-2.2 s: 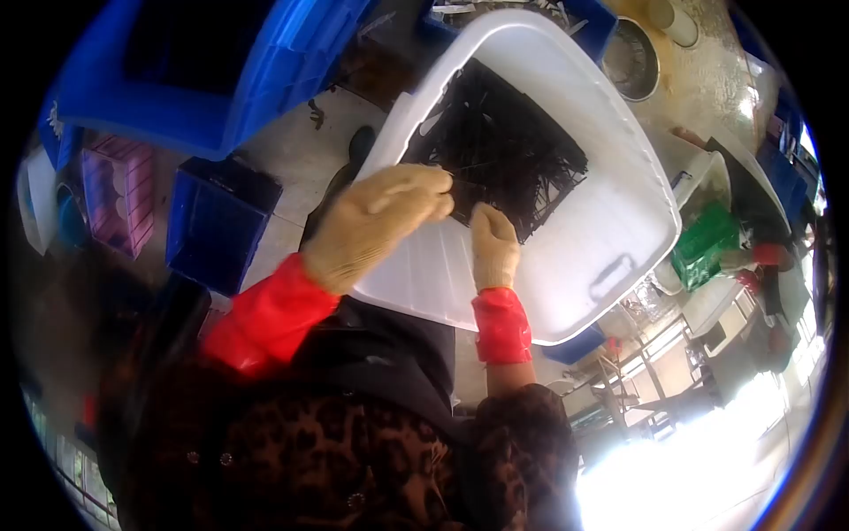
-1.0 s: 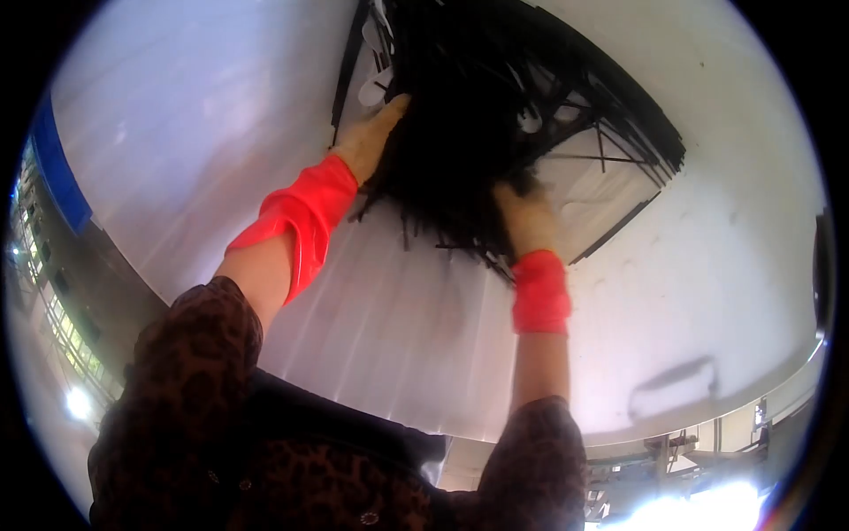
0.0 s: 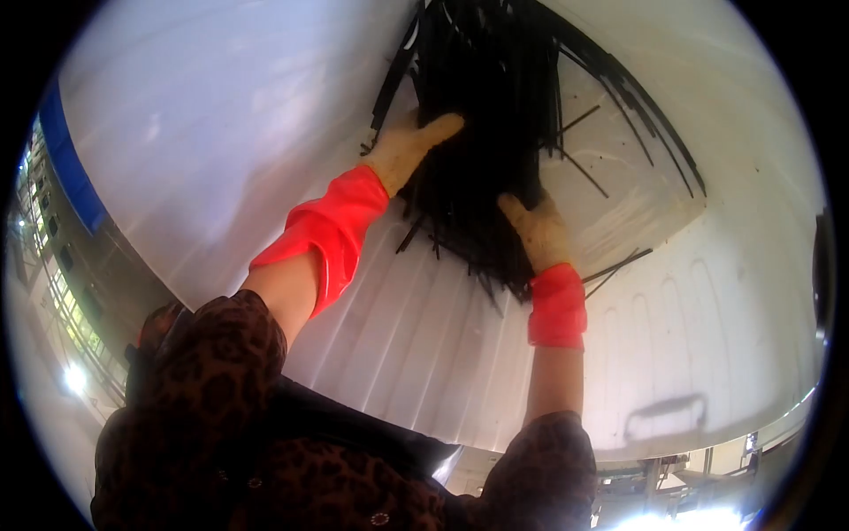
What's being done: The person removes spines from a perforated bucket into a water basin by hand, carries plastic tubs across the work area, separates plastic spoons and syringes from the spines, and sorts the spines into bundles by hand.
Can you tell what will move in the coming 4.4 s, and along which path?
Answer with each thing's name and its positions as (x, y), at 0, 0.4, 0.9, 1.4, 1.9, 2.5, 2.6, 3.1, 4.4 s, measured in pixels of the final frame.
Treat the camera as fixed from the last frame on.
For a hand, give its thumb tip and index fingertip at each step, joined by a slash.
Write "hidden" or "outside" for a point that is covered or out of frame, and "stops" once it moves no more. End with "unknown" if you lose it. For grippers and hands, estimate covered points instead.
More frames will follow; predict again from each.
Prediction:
thick bundle of black sticks: (478, 146) (496, 174) (558, 188) (526, 148) (533, 147) (544, 170) (543, 167) (561, 172) (568, 249)
left hand: (453, 119)/(442, 122) (476, 173)/(487, 152) (562, 208)/(555, 167) (521, 121)/(507, 120) (453, 113)/(425, 106) (560, 142)/(532, 129) (554, 142)/(537, 132) (568, 196)/(525, 167) (582, 344)/(583, 258)
right hand: (501, 206)/(531, 185) (514, 206)/(535, 190) (538, 259)/(570, 219) (525, 159)/(560, 141) (621, 184)/(645, 179) (573, 181)/(589, 152) (570, 174)/(585, 147) (575, 220)/(603, 198) (541, 302)/(563, 255)

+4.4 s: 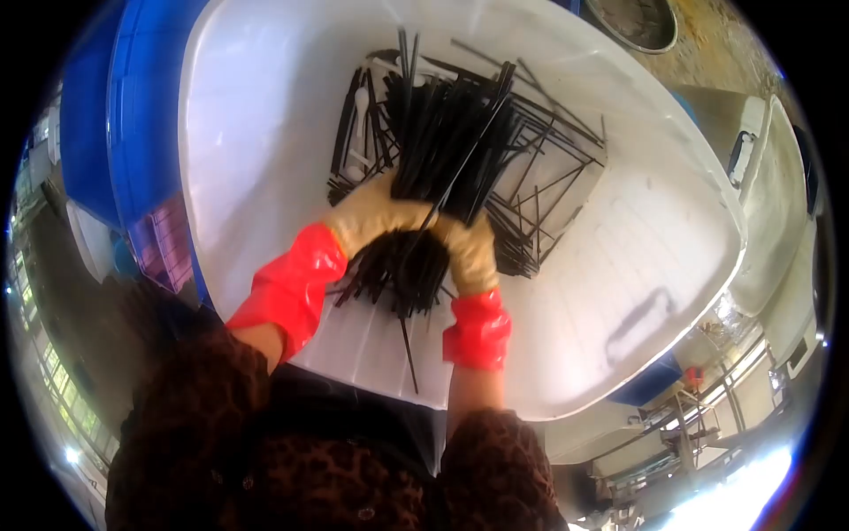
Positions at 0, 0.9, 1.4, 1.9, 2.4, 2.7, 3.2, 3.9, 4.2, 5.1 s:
thick bundle of black sticks: (431, 192) (418, 226) (430, 251) (492, 147) (407, 272) (336, 285) hidden hidden hidden hidden
thick bundle of black sticks: hidden hidden hidden hidden (432, 126) (432, 126) (432, 126) (432, 126) (432, 126) (389, 167)
left hand: (436, 221)/(435, 190) (411, 246)/(421, 241) (439, 256)/(442, 236) (495, 165)/(490, 144) (410, 298)/(412, 273) (301, 334)/(325, 270) unknown
right hand: (430, 233)/(440, 206) (432, 254)/(436, 233) (441, 265)/(449, 239) (515, 165)/(508, 155) (427, 299)/(431, 277) (374, 323)/(364, 322) unknown

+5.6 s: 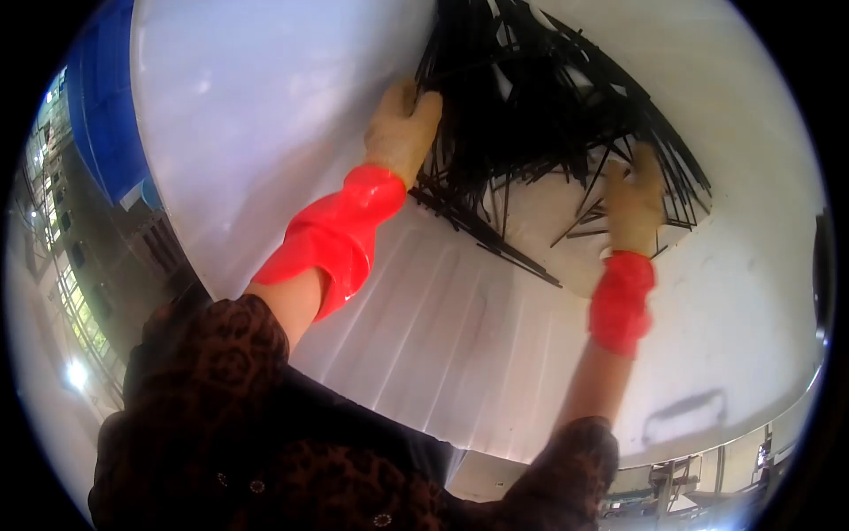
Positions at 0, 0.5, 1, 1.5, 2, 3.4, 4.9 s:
thick bundle of black sticks: (497, 106) (517, 121) (506, 119) (427, 151) (369, 180) (313, 134) (469, 153)
left hand: (438, 110)/(409, 97) (465, 87)/(430, 79) (482, 79)/(448, 68) (407, 131)/(419, 129) (347, 146)/(363, 144) (276, 148)/(288, 140) (169, 211)/(181, 200)
right hand: (610, 173)/(635, 153) (585, 187)/(603, 195) (558, 129)/(588, 128) (407, 165)/(423, 155) (352, 203)/(358, 187) (248, 118)/(255, 123) unknown

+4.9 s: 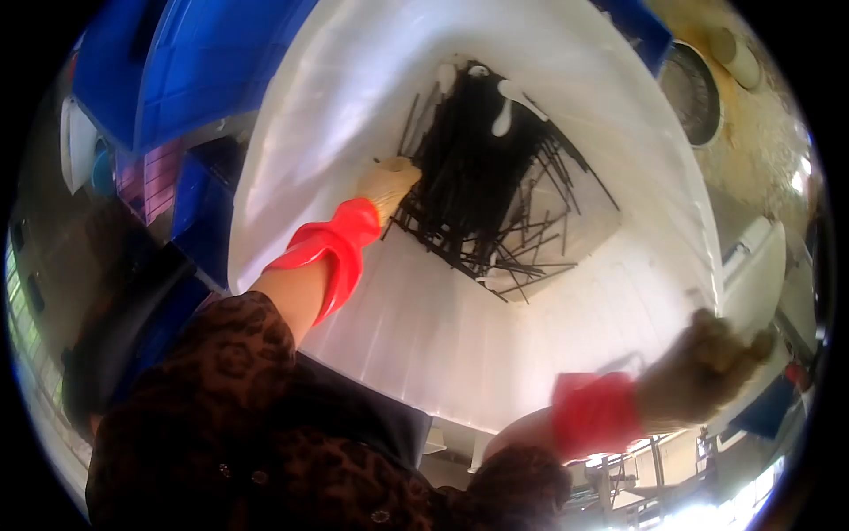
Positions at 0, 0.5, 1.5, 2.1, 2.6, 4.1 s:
thick bundle of black sticks: (475, 159) (475, 159) (494, 213) (458, 205) (450, 202) (470, 340)
left hand: (419, 182)/(414, 173) (496, 287)/(492, 291) (480, 206)/(469, 197) (434, 199)/(425, 191) (439, 198)/(425, 188) (468, 365)/(464, 332)
right hand: (734, 340)/(755, 325) (698, 380)/(702, 375) (523, 232)/(531, 222) (515, 209)/(521, 199) (460, 228)/(471, 222) (458, 357)/(459, 349)

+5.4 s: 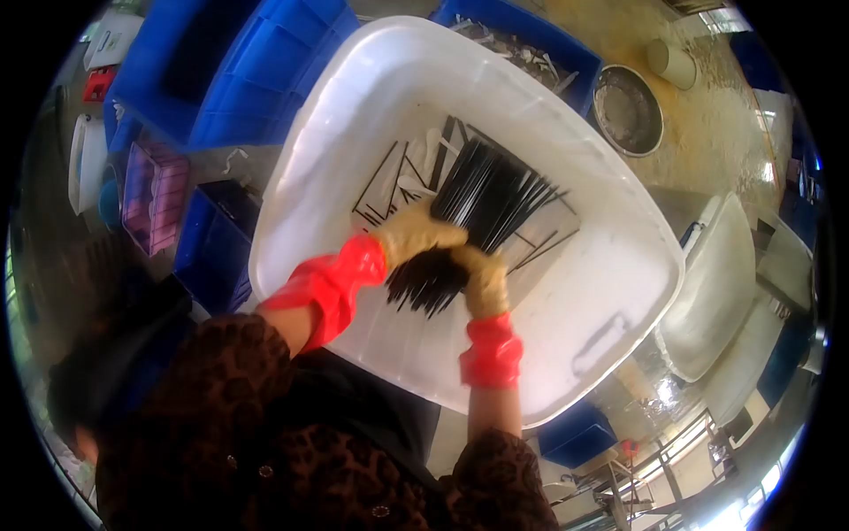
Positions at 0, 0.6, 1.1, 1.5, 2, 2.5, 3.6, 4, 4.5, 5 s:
large white plastic tub: (464, 219) (464, 219) (464, 219) (464, 219) (440, 213) (492, 210) (510, 207) (468, 203) (478, 190) (463, 188)
thick bundle of black sticks: (464, 228) (216, 112) (135, 39) hidden hidden hidden hidden hidden hidden hidden
left hand: (464, 244)/(460, 221) (185, 130)/(222, 101) (131, 52)/(143, 36) (111, 114)/(119, 102) (196, 240)/(198, 221) (271, 448)/(270, 411) (237, 406)/(242, 357) (185, 311)/(194, 284) (301, 167)/(293, 167) (324, 140)/(313, 143)
right hand: (460, 255)/(459, 242) (224, 160)/(218, 150) (132, 57)/(141, 39) (172, 142)/(179, 138) (435, 455)/(422, 452) (466, 452)/(460, 452) (443, 438)/(445, 423) (462, 440)/(457, 428) (485, 363)/(484, 355) (471, 287)/(465, 294)

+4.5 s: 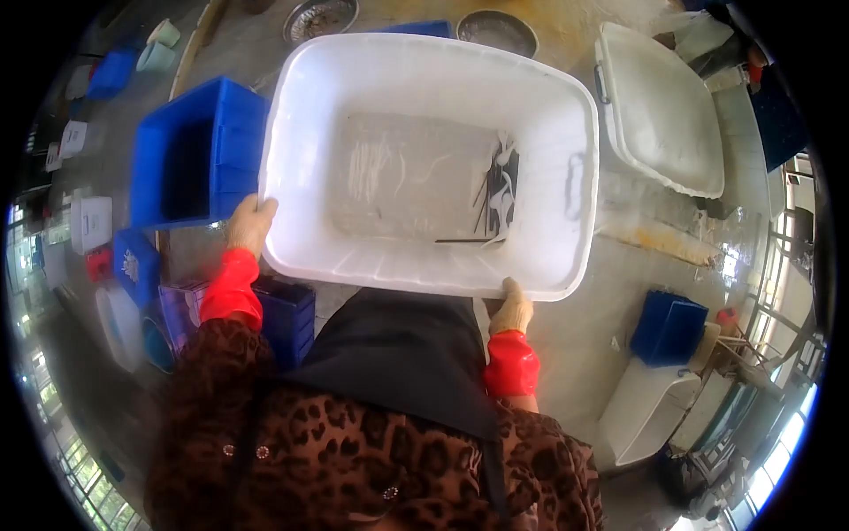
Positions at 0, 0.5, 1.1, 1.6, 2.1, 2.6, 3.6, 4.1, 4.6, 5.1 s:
large white plastic tub: (427, 169) (418, 175) (422, 190) (336, 288) stops
thin bundle of black sticks: (499, 192) (499, 192) (499, 192) (497, 185) (430, 248) (415, 273) (413, 268) (384, 276) (342, 287) (343, 275)
single black stick: hidden hidden hidden hidden hidden hidden hidden hidden (352, 250) (376, 230)
left hand: (271, 204)/(267, 211) (286, 196)/(281, 205) (295, 187)/(284, 190) (398, 174)/(396, 168) (373, 246)/(370, 249) (358, 293)/(358, 293) (358, 279)/(357, 280) (362, 273)/(358, 280) (341, 281)/(344, 285) (336, 261)/(340, 264)
right hand: (510, 285)/(508, 283) (463, 237)/(463, 247) (445, 212)/(446, 215) (490, 175)/(501, 173) (423, 233)/(429, 223) (398, 294)/(416, 285) (395, 292)/(410, 284) (361, 286)/(372, 279) (332, 301)/(339, 295) (382, 238)/(389, 241)

